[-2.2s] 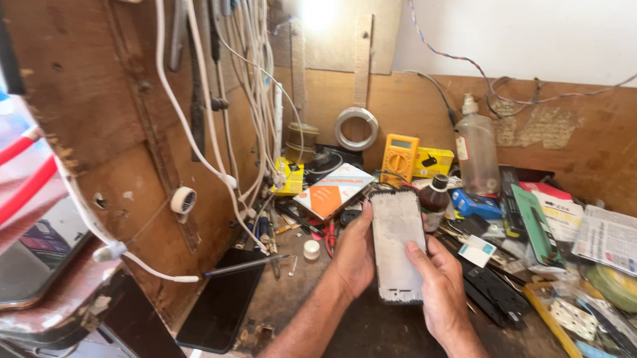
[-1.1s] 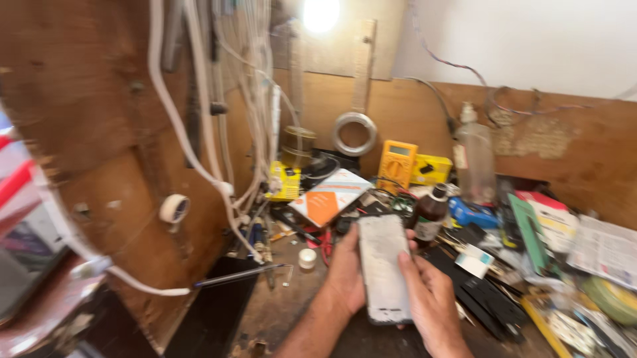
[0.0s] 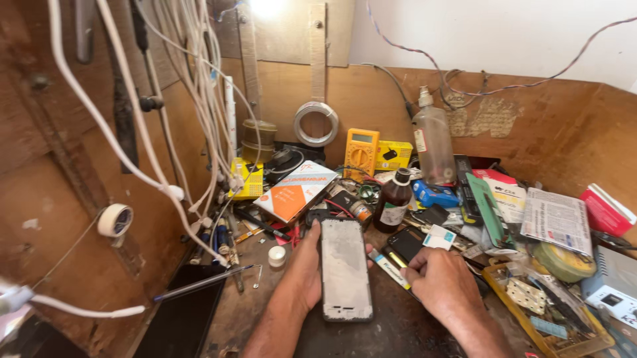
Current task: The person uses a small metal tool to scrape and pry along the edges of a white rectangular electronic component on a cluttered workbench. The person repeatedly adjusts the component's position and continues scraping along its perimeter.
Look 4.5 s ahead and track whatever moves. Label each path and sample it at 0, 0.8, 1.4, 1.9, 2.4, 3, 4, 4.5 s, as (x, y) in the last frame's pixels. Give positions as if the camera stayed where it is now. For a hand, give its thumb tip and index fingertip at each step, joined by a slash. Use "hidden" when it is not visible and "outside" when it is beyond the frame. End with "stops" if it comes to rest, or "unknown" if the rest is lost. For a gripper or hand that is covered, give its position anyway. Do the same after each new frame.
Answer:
phone frame with white metal plate: (345, 270) (339, 262) (330, 253) (331, 253) (331, 254) (333, 256) stops
yellow-green screwdriver with black cap: (401, 264) (415, 250) (398, 265) (395, 281) (391, 283) (389, 286) (389, 292) (396, 277)
left hand: (315, 220)/(358, 228) (340, 238)/(342, 221) (326, 229)/(320, 212) (326, 230)/(319, 212) (326, 231)/(319, 211) (327, 232)/(320, 212) (329, 237)/(328, 217) (329, 235)/(326, 217)
right hand: (408, 273)/(416, 273) (411, 248)/(409, 250) (384, 262)/(382, 254) (384, 281)/(382, 268) (383, 284)/(382, 270) (382, 287)/(380, 272) (385, 293)/(383, 278) (388, 271)/(389, 258)

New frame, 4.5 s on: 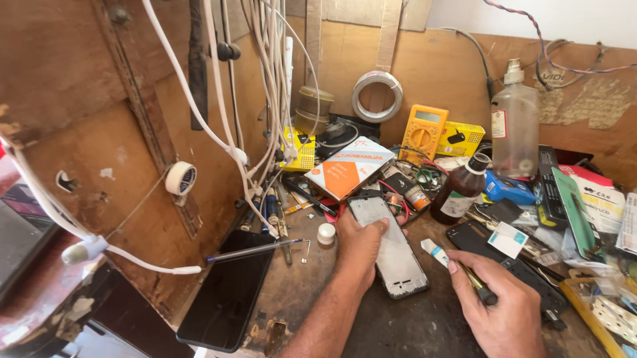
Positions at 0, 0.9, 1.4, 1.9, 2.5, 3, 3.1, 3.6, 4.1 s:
yellow-green screwdriver with black cap: (474, 279) (454, 268) (447, 252) (447, 260) (437, 257) stops
small thin metal scraping tool: hidden hidden hidden hidden hidden (542, 202) (553, 190) (446, 256) (436, 258)
small white and teal card: (508, 240) (508, 240) (508, 240) (508, 240) (506, 244) (526, 247) stops
right hand: (452, 269)/(454, 256) (436, 272)/(438, 248) (443, 275)/(439, 254) (443, 274)/(442, 259) (490, 219)/(485, 215) (556, 175)/(556, 176) (581, 155)/(580, 157) (446, 266)/(428, 250) (436, 262)/(437, 255)

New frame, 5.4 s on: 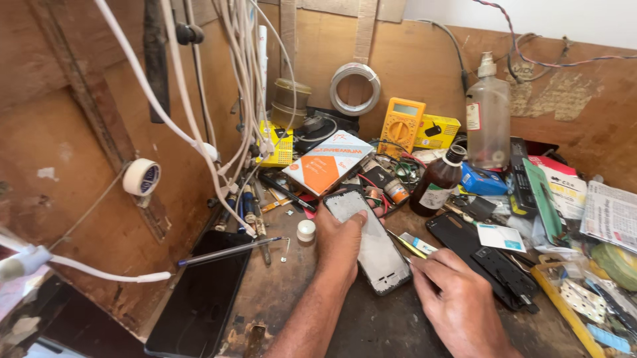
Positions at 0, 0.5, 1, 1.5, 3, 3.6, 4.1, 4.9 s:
small thin metal scraping tool: (424, 273) (417, 267) (428, 277) (425, 278) (405, 252) (405, 252) (401, 243) (406, 246)
right hand: (413, 272)/(413, 261) (409, 267)/(409, 257) (419, 278)/(419, 265) (416, 279)/(416, 269) (401, 256)/(399, 244) (397, 248)/(394, 239) (394, 246)/(390, 235) (393, 238)/(391, 229)

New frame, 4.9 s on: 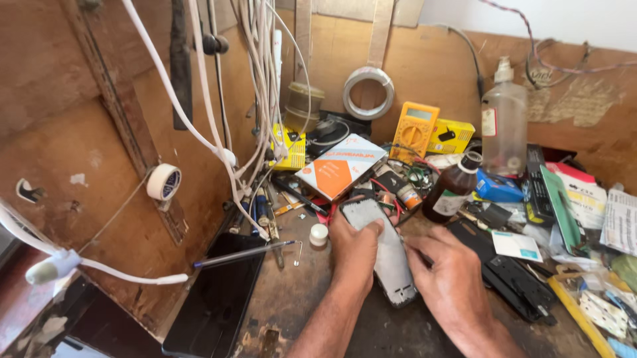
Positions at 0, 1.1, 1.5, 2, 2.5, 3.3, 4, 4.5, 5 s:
small thin metal scraping tool: (419, 255) (418, 253) (421, 254) (421, 253) (415, 245) (424, 262) (441, 290) (445, 299) (450, 304)
right hand: (406, 246)/(404, 236) (408, 245)/(408, 233) (410, 247)/(409, 236) (409, 242)/(408, 233) (404, 235)/(403, 227) (414, 255)/(413, 246) (429, 282)/(429, 274) (431, 292)/(432, 281) (439, 298)/(440, 289)

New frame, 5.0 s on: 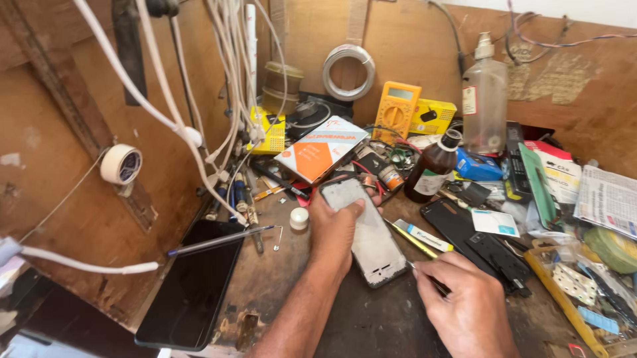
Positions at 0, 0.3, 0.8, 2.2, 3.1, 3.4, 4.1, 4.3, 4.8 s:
small thin metal scraping tool: (430, 280) (431, 281) (423, 269) (424, 273) (424, 267) (427, 271) (423, 264) (418, 256) (421, 262)
right hand: (420, 275)/(420, 266) (415, 273)/(419, 264) (413, 267)/(414, 258) (415, 270)/(414, 258) (412, 259)/(412, 250) (415, 265)/(417, 256) (411, 259)/(412, 251) (408, 251)/(409, 242) (408, 251)/(410, 245)

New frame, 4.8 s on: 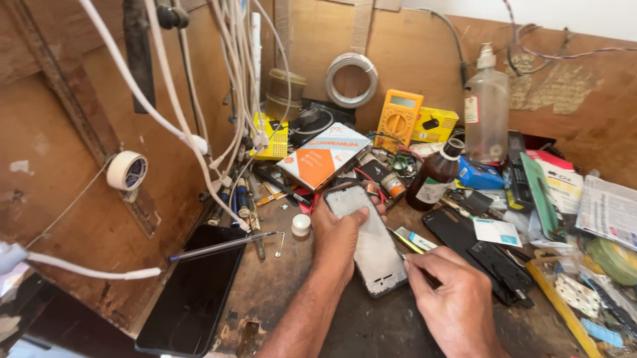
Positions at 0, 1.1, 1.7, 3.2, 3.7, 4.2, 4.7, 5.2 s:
small thin metal scraping tool: (422, 272) (412, 257) (402, 238) (395, 224) (388, 208) (390, 210) (387, 197) (390, 194)
right hand: (409, 261)/(411, 255) (401, 250)/(402, 243) (393, 235)/(393, 225) (386, 221)/(386, 213) (379, 208)/(380, 203) (381, 210)/(382, 203) (377, 194)/(378, 188) (378, 191)/(378, 184)

